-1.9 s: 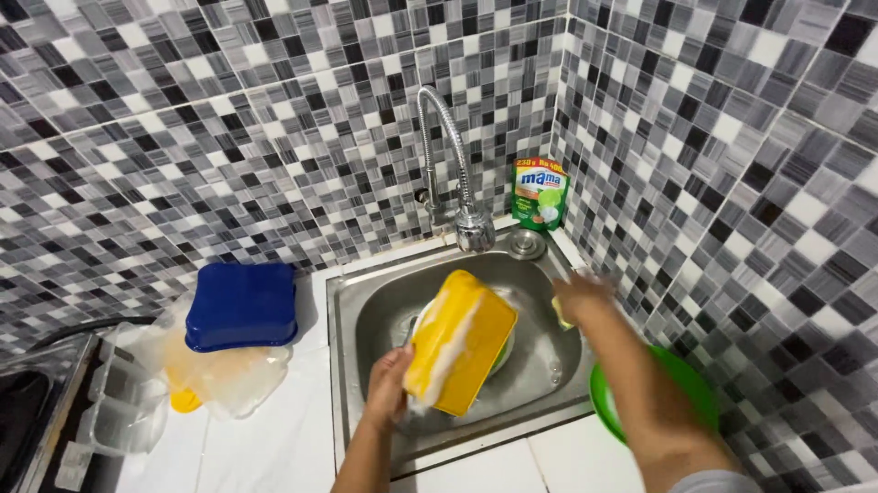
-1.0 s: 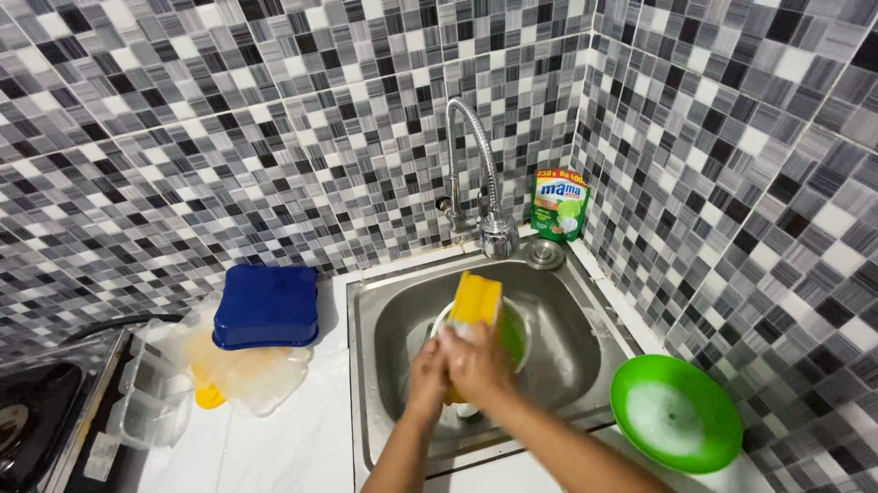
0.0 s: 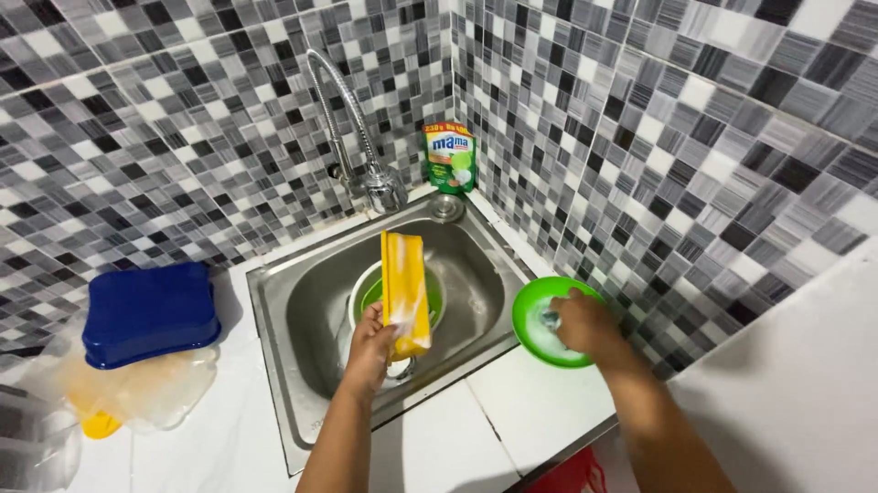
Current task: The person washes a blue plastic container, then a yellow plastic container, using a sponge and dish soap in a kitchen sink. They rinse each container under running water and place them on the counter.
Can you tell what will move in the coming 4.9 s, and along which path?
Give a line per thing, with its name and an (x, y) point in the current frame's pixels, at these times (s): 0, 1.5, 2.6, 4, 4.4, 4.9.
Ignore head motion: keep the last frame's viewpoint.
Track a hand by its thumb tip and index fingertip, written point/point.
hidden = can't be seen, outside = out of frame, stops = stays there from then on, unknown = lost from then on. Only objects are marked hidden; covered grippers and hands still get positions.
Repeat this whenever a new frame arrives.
yellow plastic container: (405, 294) (396, 308) (387, 320) (395, 339) (391, 328) (374, 337)
soapy yellow sponge: (551, 318) (402, 242) (377, 274) (395, 261) (401, 259) (378, 290)
left hand: (397, 325)/(394, 303) (367, 307)/(384, 309) (366, 303)/(369, 303) (376, 313)/(382, 313) (349, 304)/(367, 317) (350, 308)/(359, 323)
right hand: (562, 321)/(553, 306) (398, 268)/(392, 241) (361, 284)/(376, 264) (394, 277)/(396, 272) (398, 268)/(405, 275) (397, 262)/(394, 253)

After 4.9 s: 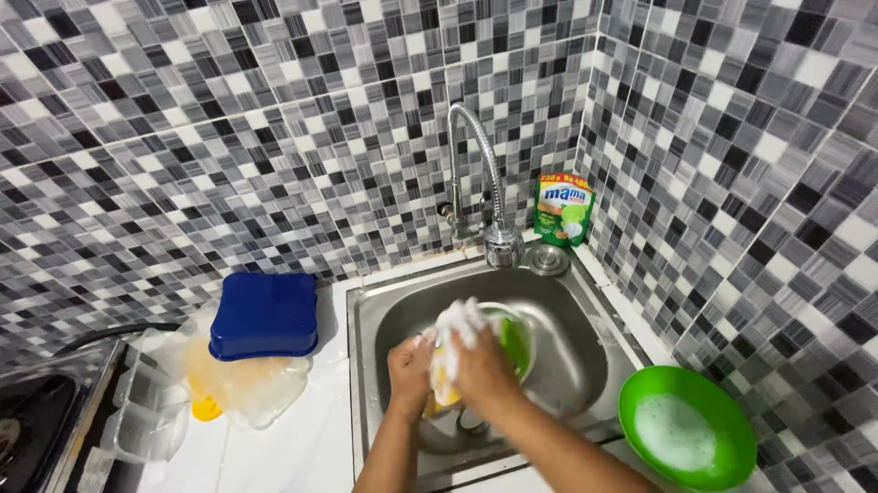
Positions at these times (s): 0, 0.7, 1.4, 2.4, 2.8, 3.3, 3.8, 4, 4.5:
yellow plastic container: (450, 373) (488, 328) (461, 351) (466, 352) (463, 361) (454, 360) (459, 347) (446, 336) (444, 335)
soapy yellow sponge: (461, 325) (441, 321) (483, 295) (471, 311) (477, 295) (449, 317) (485, 288) (491, 292) (526, 320)
left hand: (431, 339)/(437, 354) (427, 329)/(436, 327) (421, 340)/(440, 351) (423, 354)/(432, 367) (421, 367)/(426, 360) (430, 339)/(440, 342) (424, 336)/(436, 342) (402, 323)/(408, 312) (354, 329)/(383, 312)
right hand: (484, 300)/(481, 290) (447, 334)/(452, 302) (485, 295)/(490, 282) (485, 301)/(483, 283) (462, 296)/(463, 290) (464, 324)/(463, 295) (488, 312)/(492, 307) (488, 298)/(497, 276) (528, 309)/(494, 311)

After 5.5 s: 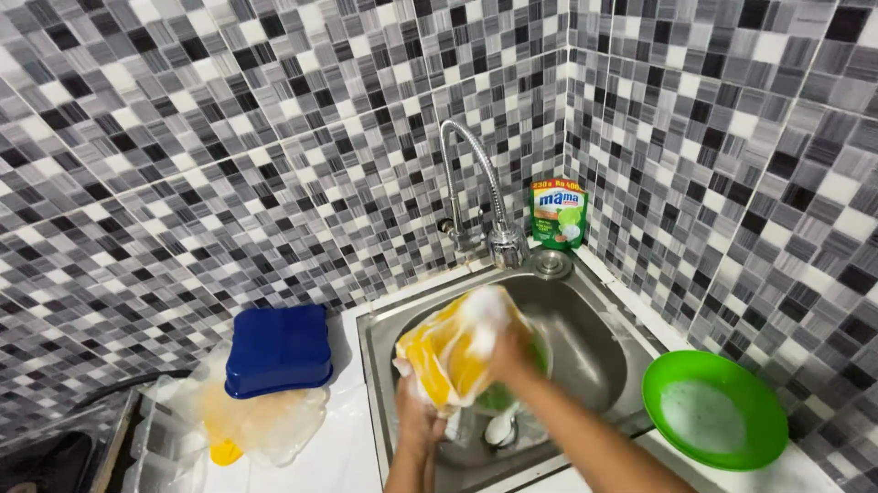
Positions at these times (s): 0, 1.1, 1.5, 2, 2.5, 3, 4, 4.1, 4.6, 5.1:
yellow plastic container: (460, 349) (484, 355) (472, 364) (474, 373) (484, 376) (484, 379) (497, 373) (461, 382) (465, 388) (498, 386)
soapy yellow sponge: (484, 314) (465, 361) (466, 356) (476, 343) (508, 333) (517, 339) (512, 332) (493, 338) (494, 353) (529, 335)
left hand: (400, 362)/(438, 349) (425, 363)/(451, 355) (441, 370)/(450, 364) (457, 365)/(461, 354) (450, 362)/(454, 359) (439, 365)/(445, 361) (467, 358)/(462, 356) (486, 357)/(475, 365) (487, 364)/(472, 372) (454, 365)/(443, 382)
right hand: (476, 351)/(487, 313) (487, 330)/(493, 306) (491, 327)/(496, 313) (482, 352)/(474, 319) (517, 346)/(506, 318) (510, 350)/(504, 330) (501, 328)/(507, 320) (483, 328)/(492, 325) (524, 330)/(528, 312) (528, 337)/(526, 320)

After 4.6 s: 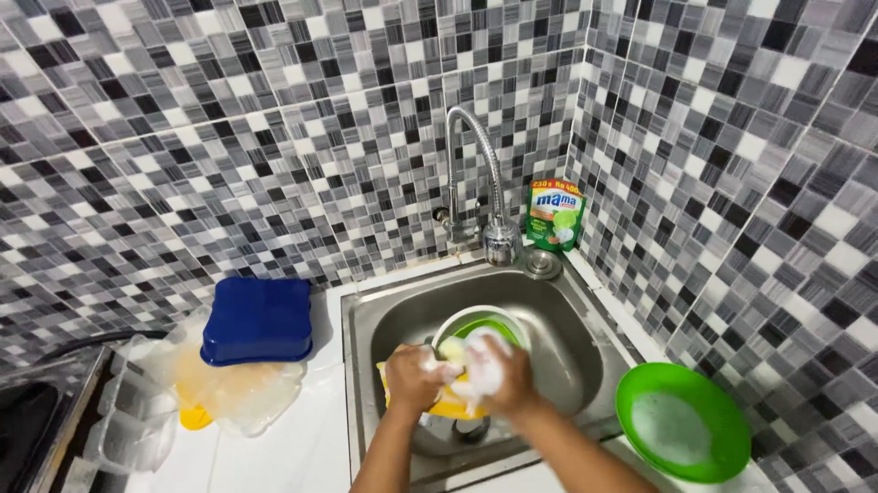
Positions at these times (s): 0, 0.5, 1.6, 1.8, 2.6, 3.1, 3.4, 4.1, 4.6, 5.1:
yellow plastic container: (436, 388) (469, 389) (461, 375) (454, 365) (429, 341) (410, 345) (471, 376) (451, 391) (425, 355) (436, 357)
soapy yellow sponge: (469, 355) (505, 342) (509, 327) (487, 332) (449, 380) (464, 364) (458, 298) (448, 351) (485, 345) (476, 317)
left hand: (460, 366)/(444, 373) (428, 363)/(415, 378) (390, 347)/(397, 364) (458, 353)/(436, 366) (377, 344)/(411, 343) (384, 334)/(401, 324) (456, 358)/(449, 334) (421, 365)/(426, 377) (351, 349)/(385, 336) (368, 350)/(396, 327)
right hand: (501, 336)/(507, 317) (503, 344)/(504, 327) (501, 329)/(505, 313) (475, 326)/(482, 318) (445, 368)/(452, 336) (466, 388)/(460, 355) (450, 345)/(454, 311) (475, 327)/(472, 305) (480, 340)/(474, 328) (474, 340)/(472, 308)

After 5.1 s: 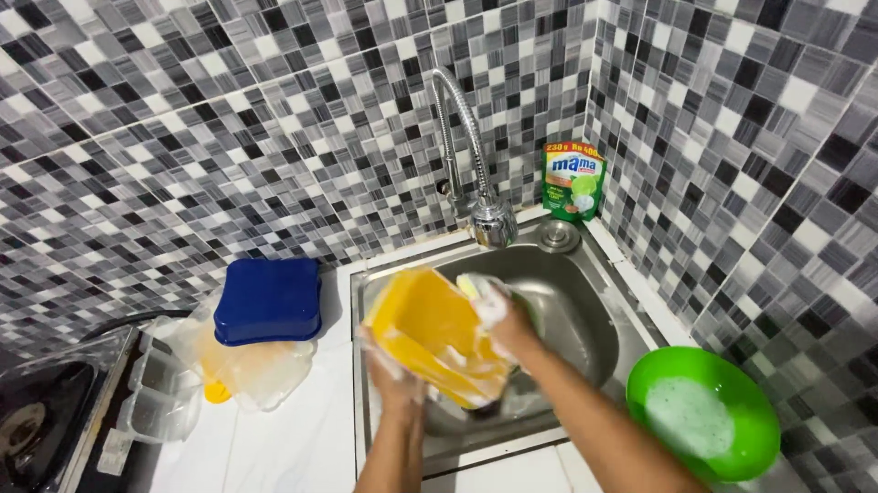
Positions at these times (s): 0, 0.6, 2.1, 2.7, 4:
yellow plastic container: (436, 337) (449, 338) (450, 381) (479, 353) (451, 347)
soapy yellow sponge: (480, 296) (535, 290) (420, 395) (427, 353) (482, 353)
left hand: (362, 332)/(394, 308) (378, 343)/(412, 326) (371, 383)/(410, 355) (412, 368)/(443, 354) (398, 375)/(382, 357)
right hand: (478, 319)/(476, 287) (520, 289)/(520, 286) (429, 407)/(415, 380) (418, 365)/(420, 332) (470, 369)/(469, 362)

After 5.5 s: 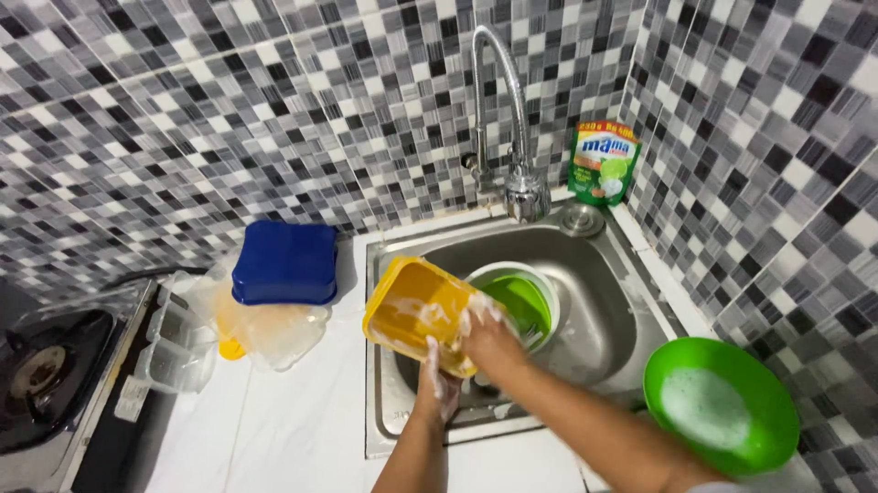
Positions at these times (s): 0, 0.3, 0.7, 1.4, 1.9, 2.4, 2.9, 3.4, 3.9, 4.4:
yellow plastic container: (431, 316) (435, 315) (436, 310) (454, 298) (471, 308) (471, 306) (463, 313) (439, 311) (471, 333) (479, 336)
soapy yellow sponge: (479, 318) (483, 320) (472, 344) (472, 311) (477, 325) (462, 347) (500, 315) (455, 349) (451, 315) (471, 307)
left hand: (429, 340)/(447, 326) (434, 340)/(448, 329) (440, 338)/(445, 329) (428, 347)/(432, 334) (429, 343)/(432, 321) (422, 341)/(427, 323) (421, 339)/(422, 323) (445, 340)/(458, 335) (470, 370)/(468, 359) (467, 370)/(469, 347)
right hand: (479, 348)/(475, 339) (485, 344)/(481, 332) (478, 373)/(476, 351) (469, 333)/(462, 314) (490, 324)/(488, 310) (487, 329)/(488, 317) (490, 337)/(486, 319) (455, 363)/(450, 342) (459, 338)/(457, 331) (464, 332)/(467, 319)

